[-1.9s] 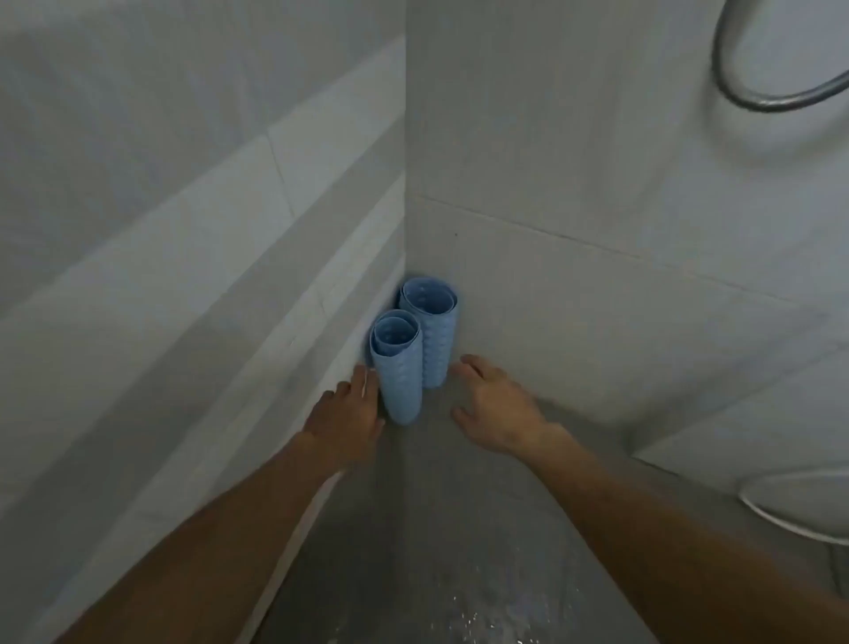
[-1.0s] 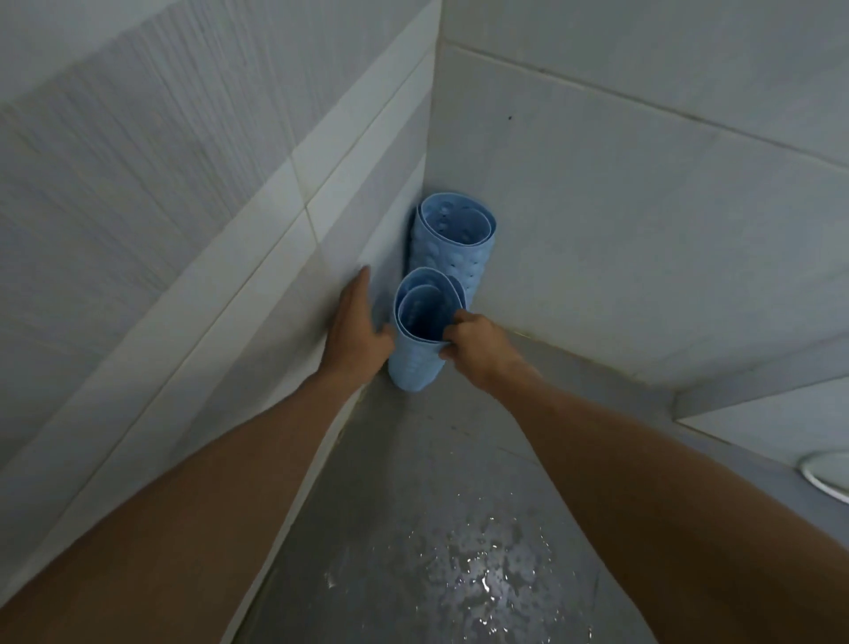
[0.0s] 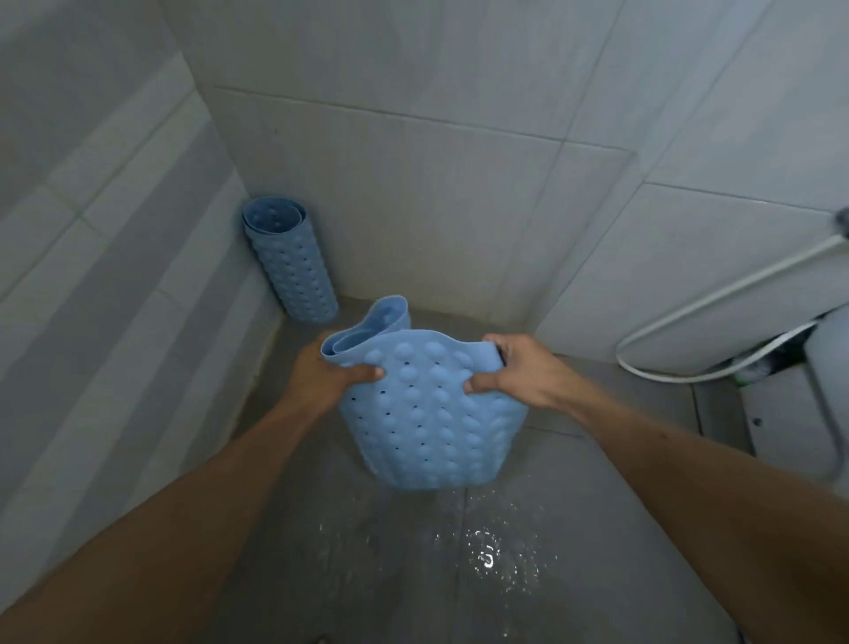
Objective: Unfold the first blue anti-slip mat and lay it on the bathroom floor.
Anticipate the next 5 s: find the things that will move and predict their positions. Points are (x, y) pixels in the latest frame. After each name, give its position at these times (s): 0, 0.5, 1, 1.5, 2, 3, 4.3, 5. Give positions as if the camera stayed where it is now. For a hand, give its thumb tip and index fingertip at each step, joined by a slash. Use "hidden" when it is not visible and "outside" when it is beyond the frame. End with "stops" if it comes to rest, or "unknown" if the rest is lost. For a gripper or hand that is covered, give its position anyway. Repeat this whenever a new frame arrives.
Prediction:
blue anti-slip mat: (428, 405) (538, 375) (448, 420) (451, 528) (445, 515) (449, 467) stops
left hand: (387, 367)/(359, 338) (422, 384)/(409, 349) (288, 456)/(265, 452) (280, 457)/(277, 432) (368, 462)/(366, 421) (405, 454)/(398, 426) (388, 430)/(378, 404) (382, 397)/(370, 375)
right hand: (467, 388)/(480, 372) (514, 256)/(513, 228) (599, 347)/(628, 331) (611, 475)/(621, 457) (525, 487)/(532, 458) (469, 461)/(479, 439) (443, 442)/(454, 420) (397, 398)/(410, 380)

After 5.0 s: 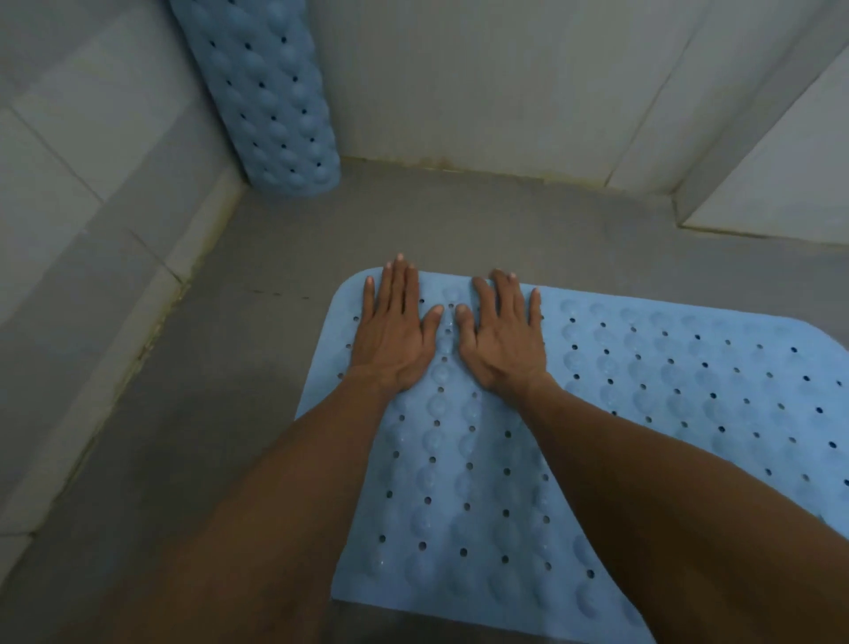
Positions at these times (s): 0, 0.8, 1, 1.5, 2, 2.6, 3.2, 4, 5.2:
left hand: (434, 307)/(406, 267) (437, 308)/(409, 271) (437, 311)/(409, 274) (539, 316)/(506, 270) (667, 333)/(627, 287) (655, 335)/(618, 293) (651, 332)/(612, 291) (438, 440)/(402, 387) (647, 448)/(584, 390)
right hand: (465, 308)/(483, 278) (465, 310)/(487, 286) (465, 309)/(487, 287) (587, 338)/(603, 301) (684, 346)/(692, 320) (683, 342)/(690, 322) (681, 341)/(694, 315) (480, 446)/(500, 411) (741, 455)/(726, 432)

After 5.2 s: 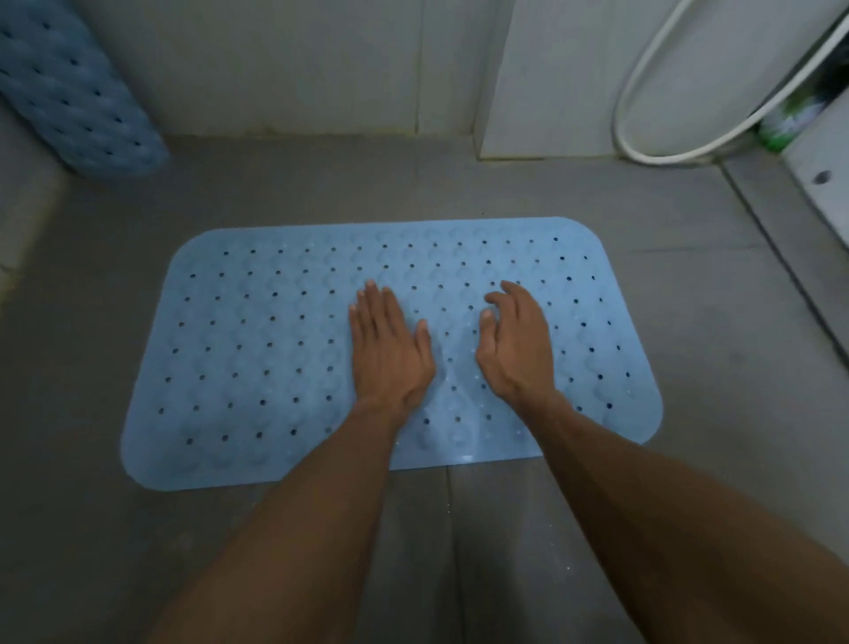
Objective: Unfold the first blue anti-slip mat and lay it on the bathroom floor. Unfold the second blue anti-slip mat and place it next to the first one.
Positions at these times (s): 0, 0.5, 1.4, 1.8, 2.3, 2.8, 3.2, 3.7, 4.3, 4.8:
blue anti-slip mat: (66, 86) (66, 86) (66, 86) (66, 86) (66, 86) (66, 86) (66, 86) (98, 80) (152, 102) (198, 36)
left hand: (419, 320)/(380, 291) (507, 319)/(472, 289) (502, 319)/(463, 281) (383, 264)/(300, 196) unknown
right hand: (488, 312)/(489, 301) (546, 321)/(553, 309) (542, 322)/(553, 301) (542, 241)/(539, 206) unknown

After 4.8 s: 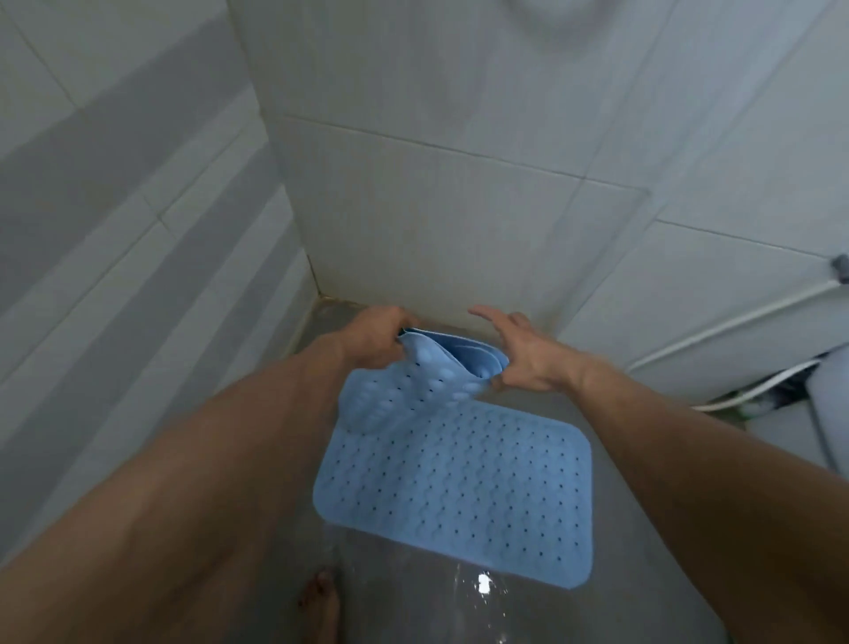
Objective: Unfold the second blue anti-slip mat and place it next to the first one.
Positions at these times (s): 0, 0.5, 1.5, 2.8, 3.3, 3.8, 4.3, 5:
blue anti-slip mat: (418, 381) (429, 488) (432, 609) (434, 636) outside outside stops
left hand: (405, 351)/(414, 344) (419, 423)/(436, 420) (298, 502)/(297, 479) (318, 529)/(328, 509) (361, 550)/(359, 513) (391, 584)/(387, 549) (377, 571)/(369, 536) (365, 554)/(355, 519)
right hand: (489, 393)/(471, 316) (510, 568)/(510, 502) outside (537, 576)/(556, 556) (540, 623)/(548, 574) (509, 606)/(527, 581) (483, 600)/(502, 574) (397, 556)/(404, 539)

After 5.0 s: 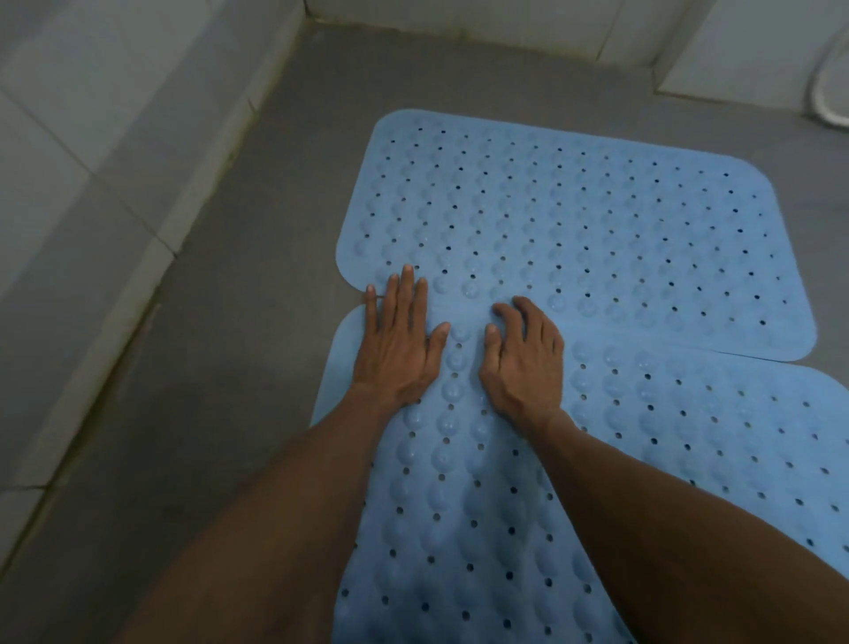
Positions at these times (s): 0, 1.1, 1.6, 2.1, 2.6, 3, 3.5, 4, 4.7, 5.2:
left hand: (442, 325)/(415, 281) (440, 327)/(415, 280) (691, 386)/(656, 332) (681, 386)/(653, 332) (715, 378)/(653, 332) (445, 440)/(405, 389) (398, 462)/(363, 411) (395, 465)/(368, 410) (739, 536)/(691, 464) (718, 513)/(674, 460)
right hand: (496, 328)/(501, 309) (497, 324)/(502, 309) (748, 401)/(751, 380) (739, 402)/(751, 379) (740, 401)/(752, 374) (528, 449)/(550, 406) (444, 467)/(470, 428) (439, 463)/(466, 426) (796, 524)/(813, 493) (818, 513)/(820, 492)

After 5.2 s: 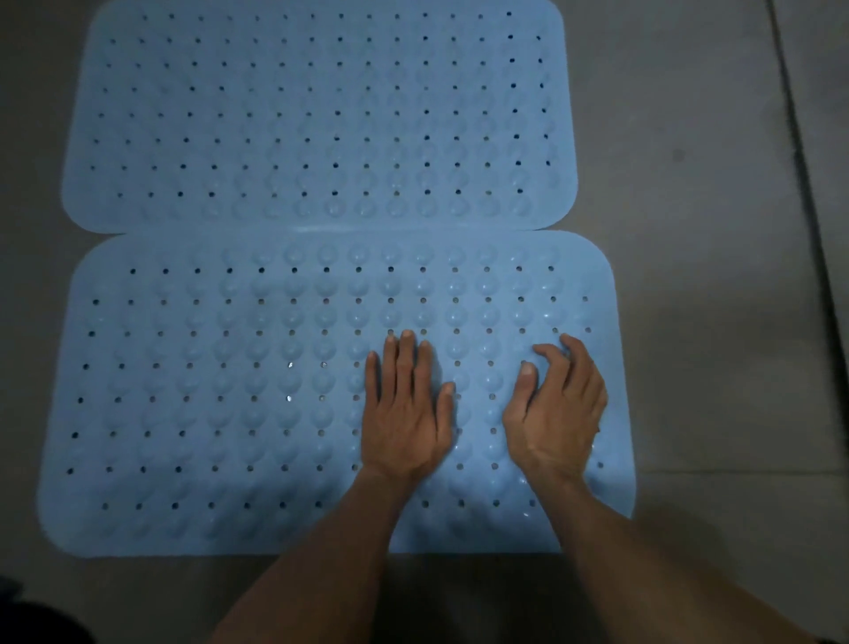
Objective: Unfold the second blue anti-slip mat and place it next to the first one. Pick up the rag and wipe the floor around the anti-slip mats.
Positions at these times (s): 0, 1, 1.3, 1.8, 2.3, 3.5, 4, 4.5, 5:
left hand: (444, 387)/(417, 346) (311, 334)/(296, 273) (33, 181)/outside unknown
right hand: (532, 371)/(546, 352) (476, 328)/(501, 304) (294, 144)/(334, 133) unknown

